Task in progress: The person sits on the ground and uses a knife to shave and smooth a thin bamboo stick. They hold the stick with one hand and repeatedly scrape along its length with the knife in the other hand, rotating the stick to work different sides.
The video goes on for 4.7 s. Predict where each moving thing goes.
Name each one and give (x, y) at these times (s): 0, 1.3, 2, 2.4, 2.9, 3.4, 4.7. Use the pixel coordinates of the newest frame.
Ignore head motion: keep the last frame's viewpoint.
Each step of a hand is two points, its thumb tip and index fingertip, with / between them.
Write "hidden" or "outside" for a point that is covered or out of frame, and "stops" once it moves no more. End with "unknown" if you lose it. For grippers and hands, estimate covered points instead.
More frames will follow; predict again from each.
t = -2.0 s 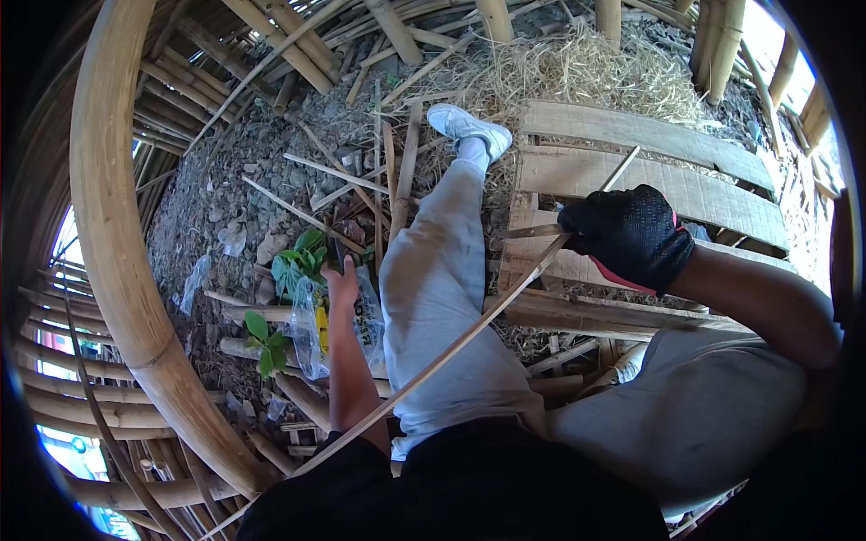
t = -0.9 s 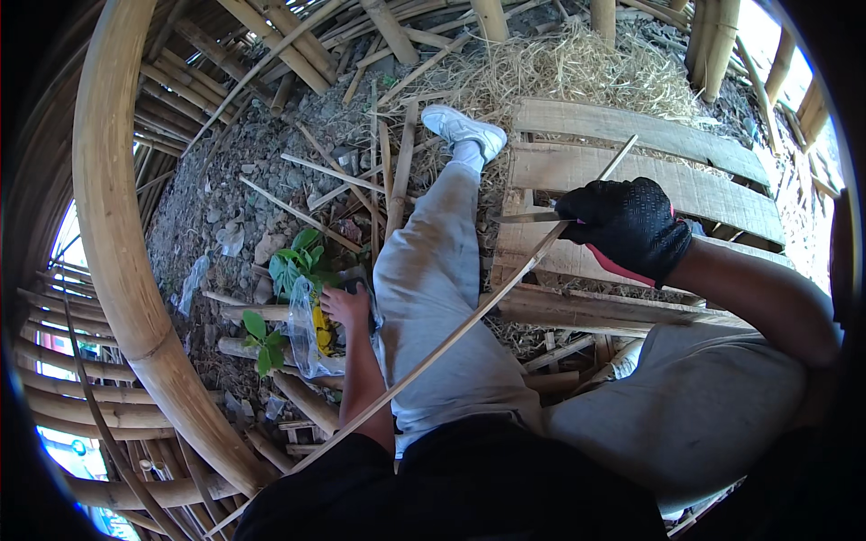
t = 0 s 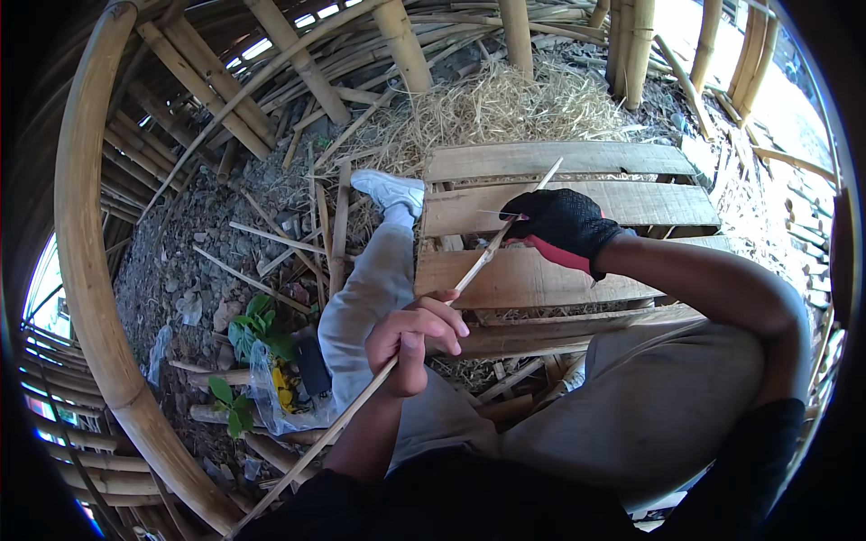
thin bamboo stick: (413, 342) (420, 280) (406, 289) (405, 292) stops
knife with pink handle: (509, 216) (465, 240) (481, 229) (501, 223) (520, 194) (539, 178) (525, 182)
left hand: (413, 336)/(440, 327) (360, 357)/(391, 350) (325, 349)/(366, 362) (328, 352)/(370, 364) (354, 349)/(371, 361) (354, 346)/(370, 361) (344, 346)/(368, 363)
right hand: (511, 237)/(508, 218) (481, 247)/(483, 244) (495, 240)/(486, 236) (512, 225)/(513, 221) (525, 202)/(538, 198) (543, 190)/(559, 188) (523, 201)/(533, 197)

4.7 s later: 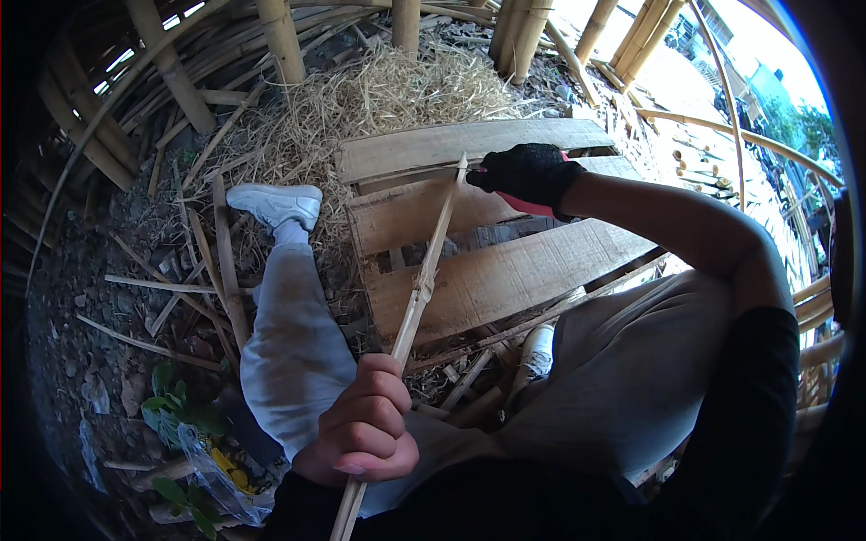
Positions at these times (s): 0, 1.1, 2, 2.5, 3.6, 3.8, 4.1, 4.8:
knife with pink handle: (471, 166) (442, 215) (442, 223) (437, 233) (467, 164) (467, 162) (468, 176) (457, 210)
left hand: (364, 446)/(384, 443) (420, 478)/(380, 460) (418, 505)/(390, 476) (424, 486)/(380, 475) (426, 461)/(380, 453) (422, 463)/(382, 454) (423, 462)/(378, 454) (422, 467)/(376, 460)
right hand: (476, 188)/(478, 182) (452, 233)/(443, 227) (452, 236)/(458, 227) (468, 225)/(455, 223) (475, 182)/(497, 173) (473, 179)/(495, 170) (481, 172)/(503, 161) (479, 216)/(458, 215)

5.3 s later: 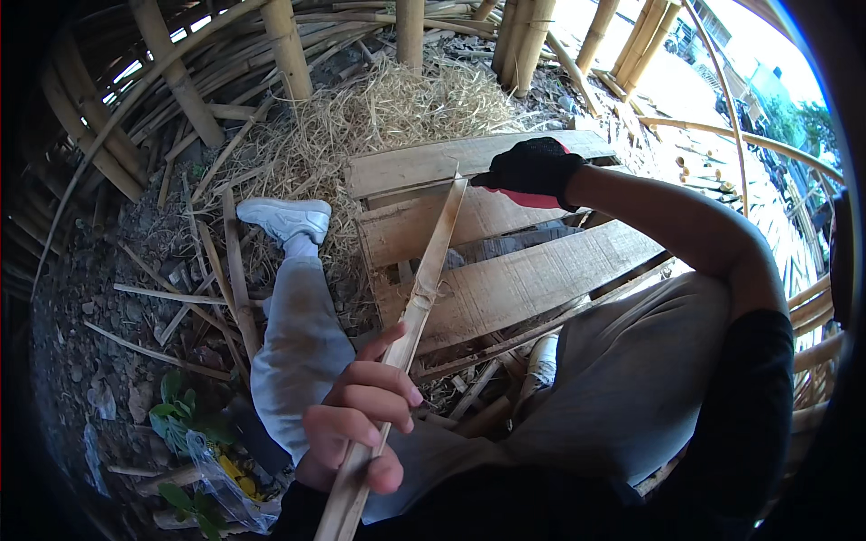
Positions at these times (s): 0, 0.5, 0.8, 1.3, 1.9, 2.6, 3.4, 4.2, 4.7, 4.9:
thin bamboo stick: (401, 354) (427, 355) (416, 369) (402, 372) (390, 380) (373, 375) (378, 371) (346, 333) (354, 335) (357, 333)
knife with pink handle: (474, 177) (463, 223) (452, 250) (465, 213) (460, 208) (434, 204) (467, 190) (506, 130) (519, 151) (519, 150)
left hand: (408, 486)/(368, 430) outside/(390, 519) outside outside/(297, 516) outside/(287, 516) outside/(338, 520) outside/(321, 530) (312, 471)/(320, 427) (320, 477)/(328, 425) (321, 467)/(332, 430)
right hand: (482, 184)/(503, 187) (479, 237)/(473, 232) (470, 268)/(473, 265) (478, 228)/(472, 221) (480, 212)/(469, 209) (446, 228)/(455, 220) (480, 202)/(477, 197) (505, 140)/(508, 139) (531, 152)/(536, 149) (527, 157)/(537, 153)

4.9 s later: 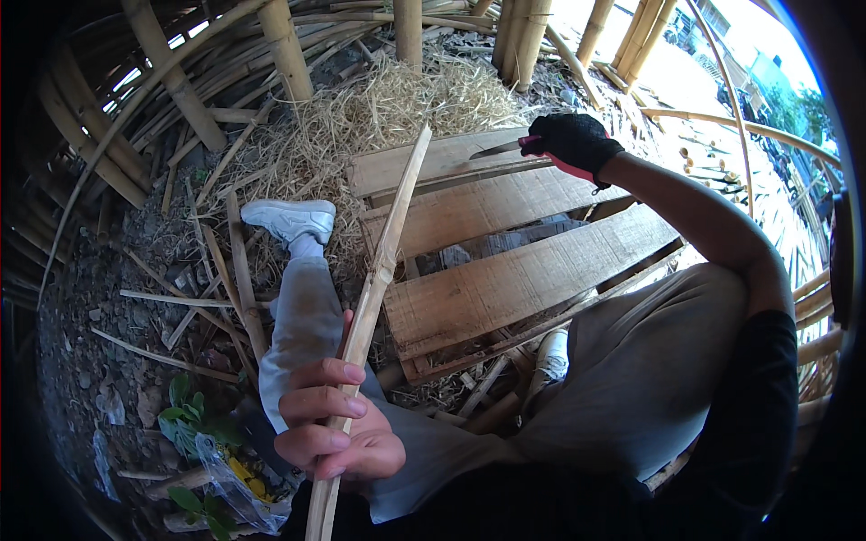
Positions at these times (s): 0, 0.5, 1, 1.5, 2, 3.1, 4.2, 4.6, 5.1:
thin bamboo stick: (360, 334) (364, 336) (430, 345) (420, 339) (406, 327) (409, 331) (421, 331) (413, 336) (398, 319)
knife with pink handle: (521, 143) (529, 105) (426, 244) (436, 183) (421, 292) (448, 204) (468, 205) (463, 180) (461, 138)
left hand: (327, 470)/(337, 432) (338, 476)/(344, 423) (441, 432)/(403, 386) outside outside/(375, 499) (349, 532)/(384, 489) (347, 536)/(389, 500) (359, 501)/(391, 475) (353, 493)/(380, 457)
right hand: (529, 151)/(540, 146) (530, 118)/(539, 114) (447, 265)/(433, 254) (451, 208)/(446, 187) (448, 298)/(452, 276) (465, 210)/(482, 195) (483, 208)/(501, 189) (486, 187)/(494, 174) (459, 153)/(467, 151)

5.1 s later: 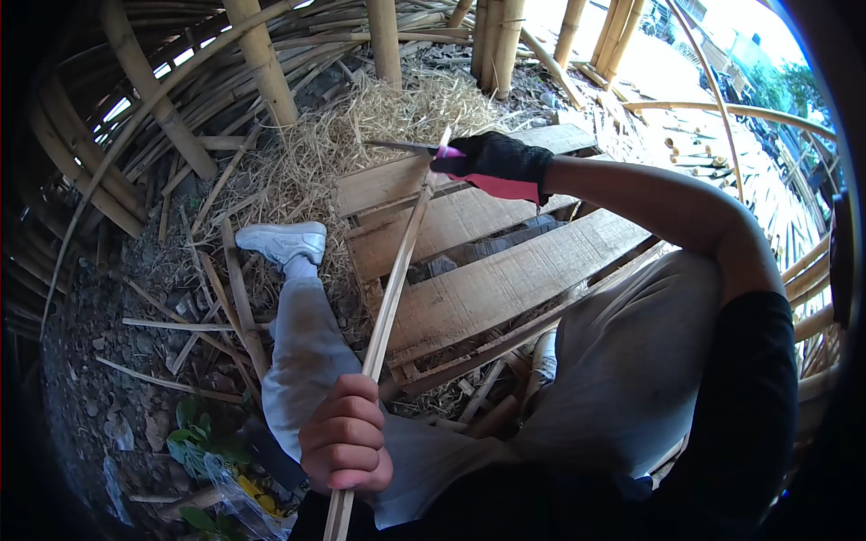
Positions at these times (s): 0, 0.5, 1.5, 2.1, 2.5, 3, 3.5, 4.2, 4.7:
thin bamboo stick: (383, 327) (403, 339) (401, 354) (402, 354) (395, 356) (391, 354) (393, 355) (343, 353) (401, 343)
knife with pink handle: (437, 151) (414, 190) (416, 271) (473, 180) (419, 295) (433, 241) (437, 261) (427, 210) (407, 246)
left hand: (343, 486)/(373, 457) outside/(367, 535) (366, 462)/(398, 442) (376, 464)/(401, 450) (331, 462)/(391, 451) (332, 458)/(389, 452) (346, 460)/(391, 453) (278, 481)/(338, 466) (355, 441)/(392, 429)
right hand: (436, 166)/(445, 164) (424, 217)/(413, 206) (436, 287)/(428, 275) (482, 195)/(486, 193) (435, 308)/(438, 287) (448, 246)/(462, 240) (451, 252)/(471, 242) (438, 236)/(433, 218) (423, 259)/(411, 251)

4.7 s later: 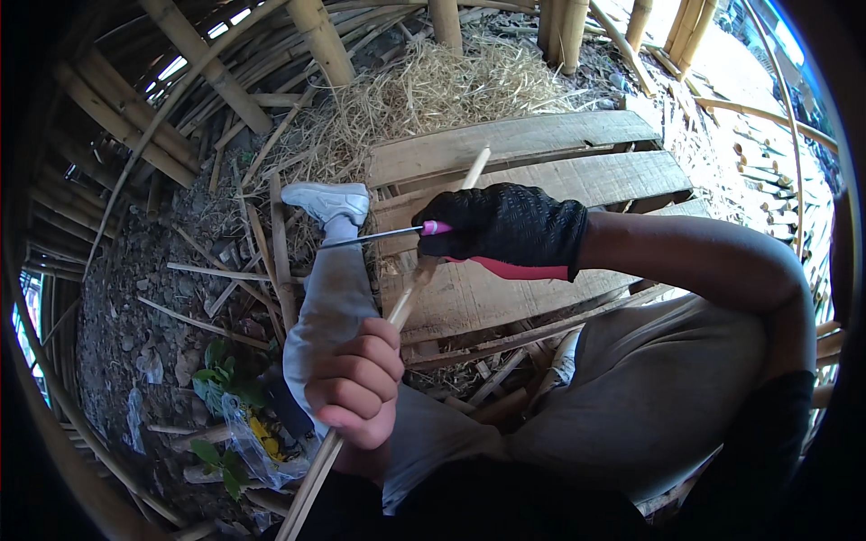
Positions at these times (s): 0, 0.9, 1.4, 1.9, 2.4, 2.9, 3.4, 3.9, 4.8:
thin bamboo stick: (390, 331) (366, 355) (450, 319) (482, 280) (490, 253) (506, 250) (443, 258) (410, 271) (422, 276)
knife with pink handle: (422, 229) (496, 125) (518, 123) (524, 126) (487, 133) (501, 165) (432, 284) (432, 299) (452, 234)
left hand: (310, 419)/(363, 411) (635, 353)/(609, 313) outside (465, 71)/(444, 121) (455, 267)/(496, 286) (427, 345)/(443, 376) (392, 342)/(417, 368) (374, 346)/(401, 370) (383, 347)/(410, 371)
right hand: (434, 245)/(429, 234) (506, 140)/(503, 130) (532, 133)/(526, 124) (525, 141)/(519, 132) (492, 150)/(485, 133) (528, 180)/(527, 149) (447, 292)/(470, 271) (453, 309)/(461, 295) (474, 235)/(489, 215)

